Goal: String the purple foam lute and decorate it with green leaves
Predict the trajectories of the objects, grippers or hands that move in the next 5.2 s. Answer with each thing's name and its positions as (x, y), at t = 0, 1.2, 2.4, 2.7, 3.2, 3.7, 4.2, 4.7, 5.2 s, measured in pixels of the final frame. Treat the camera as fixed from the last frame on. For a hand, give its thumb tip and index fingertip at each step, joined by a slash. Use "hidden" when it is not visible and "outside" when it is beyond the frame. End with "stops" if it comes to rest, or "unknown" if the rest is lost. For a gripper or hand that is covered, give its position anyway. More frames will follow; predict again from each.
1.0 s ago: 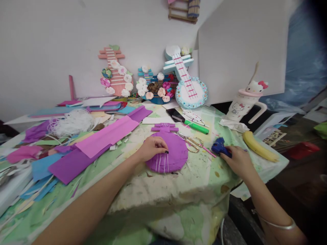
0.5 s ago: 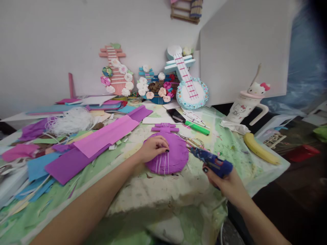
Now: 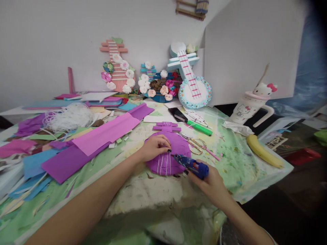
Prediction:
blue hot glue gun: (193, 167) (195, 170) (194, 173) (195, 175) (196, 180) (199, 181) (201, 179) (213, 138) (203, 121)
right hand: (189, 171)/(192, 173) (191, 175)/(194, 179) (190, 178)/(195, 183) (190, 180)/(197, 185) (190, 185)/(199, 192) (192, 185)/(200, 193) (195, 182)/(202, 188) (202, 142)/(203, 144) (195, 126)/(198, 129)

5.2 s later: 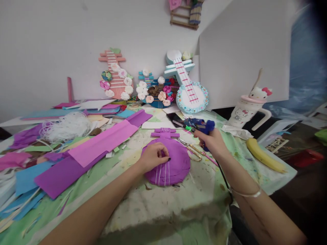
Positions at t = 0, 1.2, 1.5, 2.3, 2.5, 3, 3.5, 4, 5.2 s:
blue hot glue gun: (200, 127) (179, 126) (179, 126) (181, 126) (182, 126) (183, 124) (181, 126) (180, 126) (179, 128)
left hand: (169, 158)/(167, 157) (160, 129)/(164, 127) (160, 130)/(167, 129) (161, 130)/(166, 130) (161, 130)/(166, 130) (162, 130)/(168, 132) (162, 130)/(168, 132) (161, 130)/(169, 132) (143, 148)/(145, 143)
right hand: (193, 132)/(196, 136) (176, 131)/(179, 134) (175, 131)/(179, 135) (177, 132)/(182, 135) (178, 132)/(182, 134) (179, 130)/(180, 133) (176, 131)/(179, 135) stops

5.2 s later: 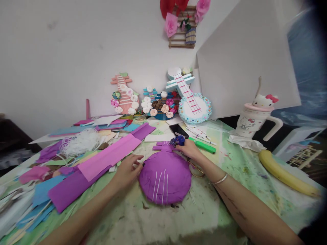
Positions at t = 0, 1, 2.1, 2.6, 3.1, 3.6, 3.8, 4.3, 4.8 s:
blue hot glue gun: (178, 142) (229, 170) (233, 176) stops
purple foam lute: (166, 174) (166, 174) (166, 174) (166, 174) (159, 162) (140, 157) (148, 162) (158, 172) (154, 176)
white string: hidden hidden hidden hidden hidden hidden hidden (204, 191) (198, 206)
left hand: (143, 163)/(145, 157) (158, 204)/(167, 197) (158, 198)/(168, 182) (161, 200)/(168, 181) (132, 173)/(144, 150) (124, 161)/(123, 158) (135, 164)/(135, 158) (140, 163)/(140, 157) (142, 203)/(151, 205)
right hand: (176, 147)/(179, 147) (232, 178)/(238, 174) (196, 212)/(191, 206) (191, 202)/(196, 190) (162, 175)/(169, 168) (132, 203)/(127, 194) (181, 197)/(182, 193) (203, 194)/(201, 196) (203, 214)/(199, 207)

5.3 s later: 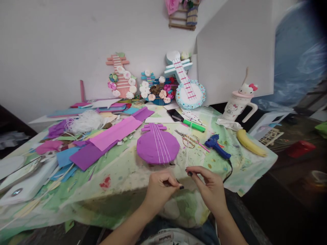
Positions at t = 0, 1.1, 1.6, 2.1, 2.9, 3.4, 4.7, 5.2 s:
white string: (188, 158) (201, 166) (295, 188) (219, 164) (147, 182) (147, 183) (156, 150) (156, 149)
white string: (190, 140) (194, 141) (119, 111) hidden hidden hidden hidden hidden
left hand: (182, 185)/(177, 190) (182, 149)/(184, 151) (78, 81)/(80, 88) (112, 105)/(109, 98) (149, 186)/(149, 190) (149, 191)/(149, 193) (150, 122)/(151, 122) (149, 124)/(151, 123)
right hand: (192, 173)/(187, 171) (210, 168)/(209, 163) (287, 170)/(282, 162) (233, 159)/(229, 155) (149, 184)/(148, 178) (150, 187)/(148, 181) (159, 167)/(153, 172) (159, 169)/(155, 169)

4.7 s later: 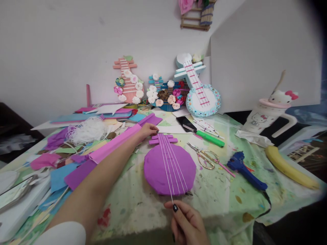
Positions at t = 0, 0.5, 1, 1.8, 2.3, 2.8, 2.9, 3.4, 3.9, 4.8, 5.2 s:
blue hot glue gun: (244, 169) (244, 169) (244, 169) (244, 169) (244, 169) (244, 169) (244, 169) (244, 169) (244, 169) (259, 193) (275, 220)
purple foam lute: (169, 165) (169, 165) (169, 167) (176, 170) (182, 172) (186, 176) (187, 176) (190, 177) hidden (175, 165) (173, 167)
white string: (167, 170) (167, 169) (169, 170) (176, 175) (178, 172) (180, 174) (180, 173) (181, 173) (172, 111) (189, 190) (189, 194)
right hand: (174, 205)/(164, 206) (174, 207)/(166, 199) (172, 209)/(166, 207) (180, 220)/(177, 220) (184, 216)/(178, 219) (183, 217)/(176, 221) (183, 217)/(176, 220) (181, 217)/(174, 220) (216, 214)/(204, 207) unknown

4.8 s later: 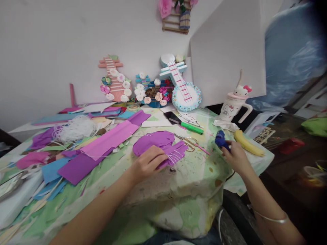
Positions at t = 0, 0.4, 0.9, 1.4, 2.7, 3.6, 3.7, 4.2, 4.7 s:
blue hot glue gun: (218, 157) (219, 164) (203, 168) (201, 169) (210, 177) (194, 167) (194, 168) (191, 170) (191, 169)
white string: (169, 161) (170, 165) stops
left hand: (166, 163)/(169, 160) (165, 168)/(170, 163) (166, 169)/(171, 166) (167, 169)/(170, 165) (168, 168)/(169, 164) (170, 171)/(169, 165) (170, 172)/(170, 165) (168, 168)/(169, 165) (169, 169)/(169, 165)

